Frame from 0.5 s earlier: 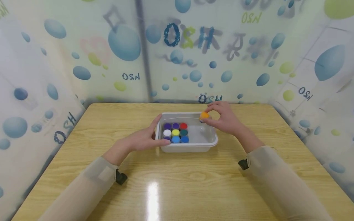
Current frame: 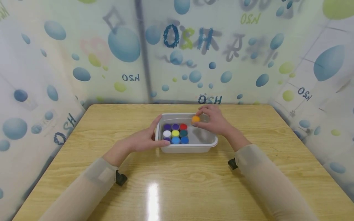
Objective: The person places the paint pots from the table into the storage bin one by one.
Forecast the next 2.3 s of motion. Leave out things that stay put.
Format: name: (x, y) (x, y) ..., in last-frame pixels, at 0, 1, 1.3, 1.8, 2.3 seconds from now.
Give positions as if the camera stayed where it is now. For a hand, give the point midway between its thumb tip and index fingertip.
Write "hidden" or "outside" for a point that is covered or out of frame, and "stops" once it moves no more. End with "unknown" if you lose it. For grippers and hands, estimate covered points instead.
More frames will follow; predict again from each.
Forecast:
paint pot with orange lid: (196, 120) (192, 127) stops
right hand: (193, 121) (189, 127) stops

